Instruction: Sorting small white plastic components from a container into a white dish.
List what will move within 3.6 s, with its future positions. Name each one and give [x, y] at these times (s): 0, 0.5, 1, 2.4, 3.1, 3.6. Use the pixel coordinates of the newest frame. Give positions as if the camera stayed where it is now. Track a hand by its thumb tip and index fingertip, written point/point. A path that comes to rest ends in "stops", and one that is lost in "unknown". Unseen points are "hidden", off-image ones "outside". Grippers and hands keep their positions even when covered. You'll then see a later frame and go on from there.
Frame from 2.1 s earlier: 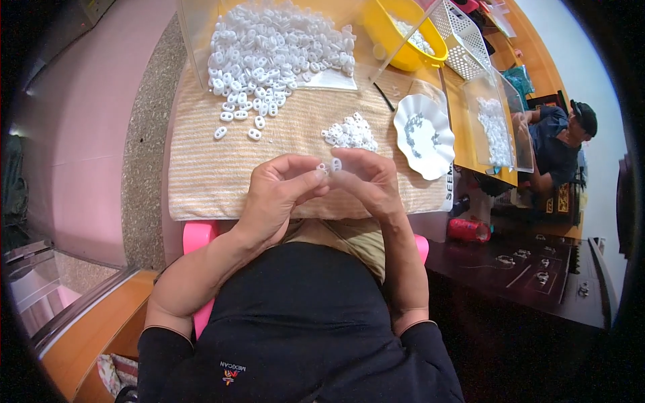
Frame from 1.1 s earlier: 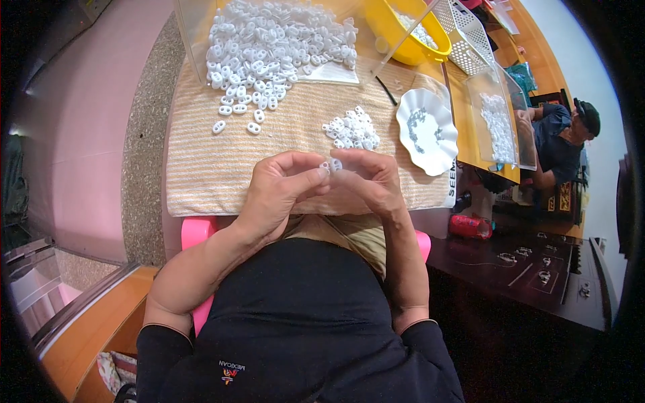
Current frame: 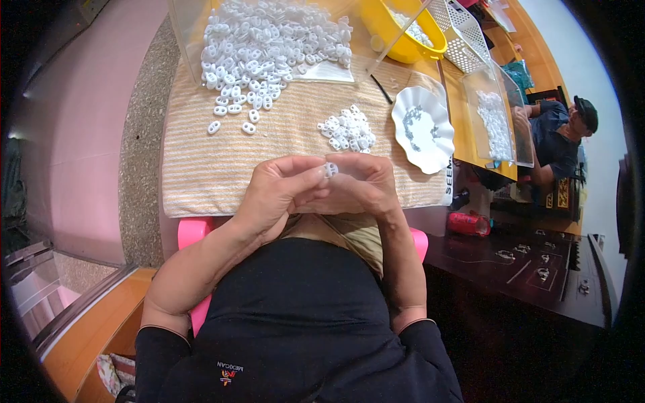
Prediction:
white oval two-hole plastic shell: [333, 169] [337, 173] [336, 180] [446, 34] hidden hidden
left hand: [319, 171]/[323, 166] [323, 172]/[327, 166] [326, 177]/[325, 180] [329, 184]/[330, 179] [335, 186]/[335, 182] [337, 191]/[337, 183]
right hand: [331, 179]/[327, 160] [338, 182]/[333, 161] [334, 191]/[329, 172] [449, 38]/[454, 34] [309, 104]/[307, 93] [268, 122]/[261, 114]

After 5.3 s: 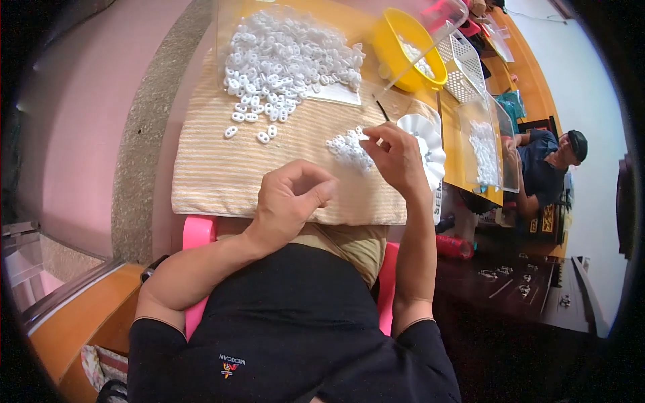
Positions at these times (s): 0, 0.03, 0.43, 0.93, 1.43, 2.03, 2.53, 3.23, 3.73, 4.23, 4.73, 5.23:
right hand: [367, 142]/[368, 132] [367, 147]/[368, 136] [364, 171]/[358, 159] [351, 171]/[354, 167] [353, 175]/[357, 168] [341, 187]/[340, 180] [342, 193]/[340, 187] [344, 194]/[338, 182] [349, 192]/[345, 179] [410, 172]/[412, 162] [432, 160]/[433, 153] [428, 158]/[426, 151]

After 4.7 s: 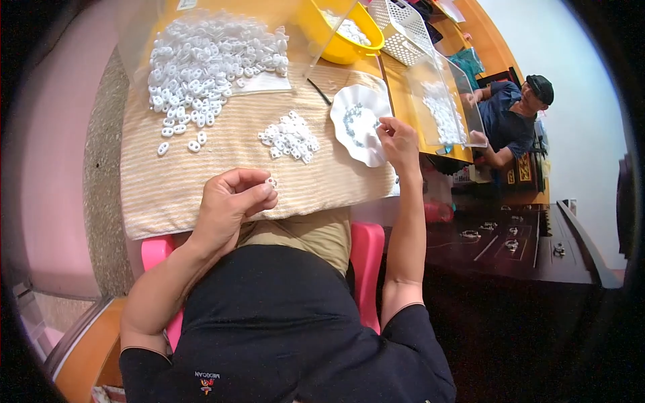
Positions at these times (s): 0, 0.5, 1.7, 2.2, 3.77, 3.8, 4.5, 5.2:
right hand: [382, 129]/[382, 121] [378, 128]/[375, 121] [363, 131]/[360, 124] [291, 182]/[289, 180] [285, 186]/[279, 184] [285, 186]/[280, 184] [281, 187]/[280, 189] [285, 184]/[278, 182]

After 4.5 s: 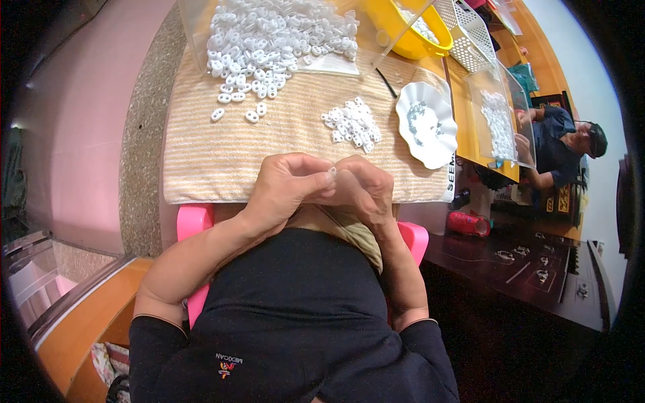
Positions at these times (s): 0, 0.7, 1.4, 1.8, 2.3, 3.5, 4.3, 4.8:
right hand: [339, 173]/[337, 175] [343, 171]/[336, 167] [344, 171]/[340, 166] [343, 174]/[341, 170] [357, 155]/[353, 151] [280, 105]/[282, 98] [302, 109]/[297, 100] [304, 104]/[304, 98]

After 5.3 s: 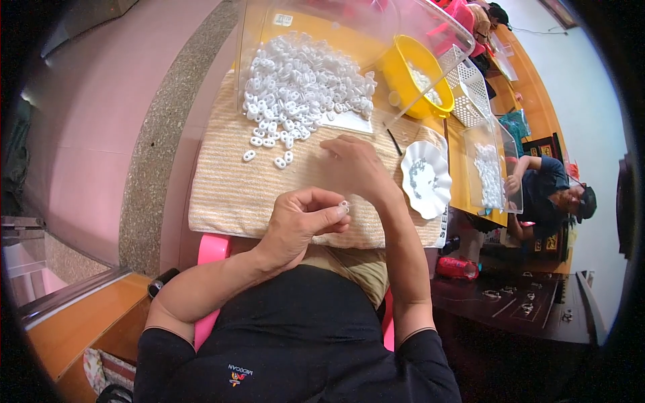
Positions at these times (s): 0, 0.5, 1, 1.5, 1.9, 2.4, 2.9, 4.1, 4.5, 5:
white oval two-hole plastic shell: hidden [352, 184] [352, 197] [352, 202] [352, 203] [353, 204] [351, 204] stops
right hand: [334, 160]/[330, 152] [350, 193]/[349, 174] [351, 206]/[349, 186] [349, 211]/[348, 191] [351, 211]/[349, 193] [351, 213]/[350, 193] [350, 214]/[349, 195] [345, 215]/[343, 198] [347, 214]/[343, 198] [351, 215]/[346, 198]

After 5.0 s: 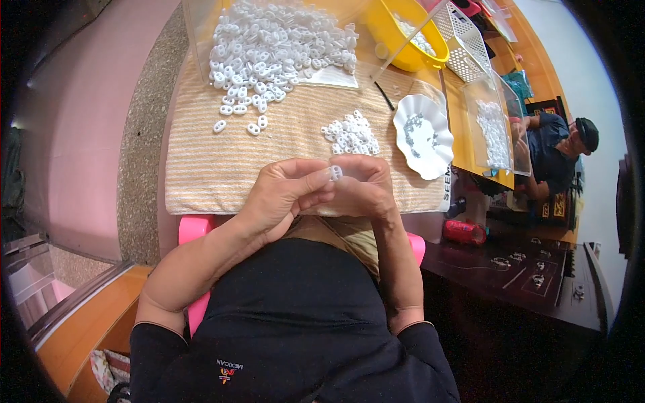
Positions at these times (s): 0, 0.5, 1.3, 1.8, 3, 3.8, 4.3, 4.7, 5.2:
right hand: [337, 180]/[331, 161] [335, 180]/[329, 163] [334, 187]/[330, 171] [331, 188]/[328, 168] [404, 133]/[407, 126] [444, 51]/[448, 47] [363, 91]/[365, 84] [320, 84]/[318, 73] [321, 89]/[319, 85]

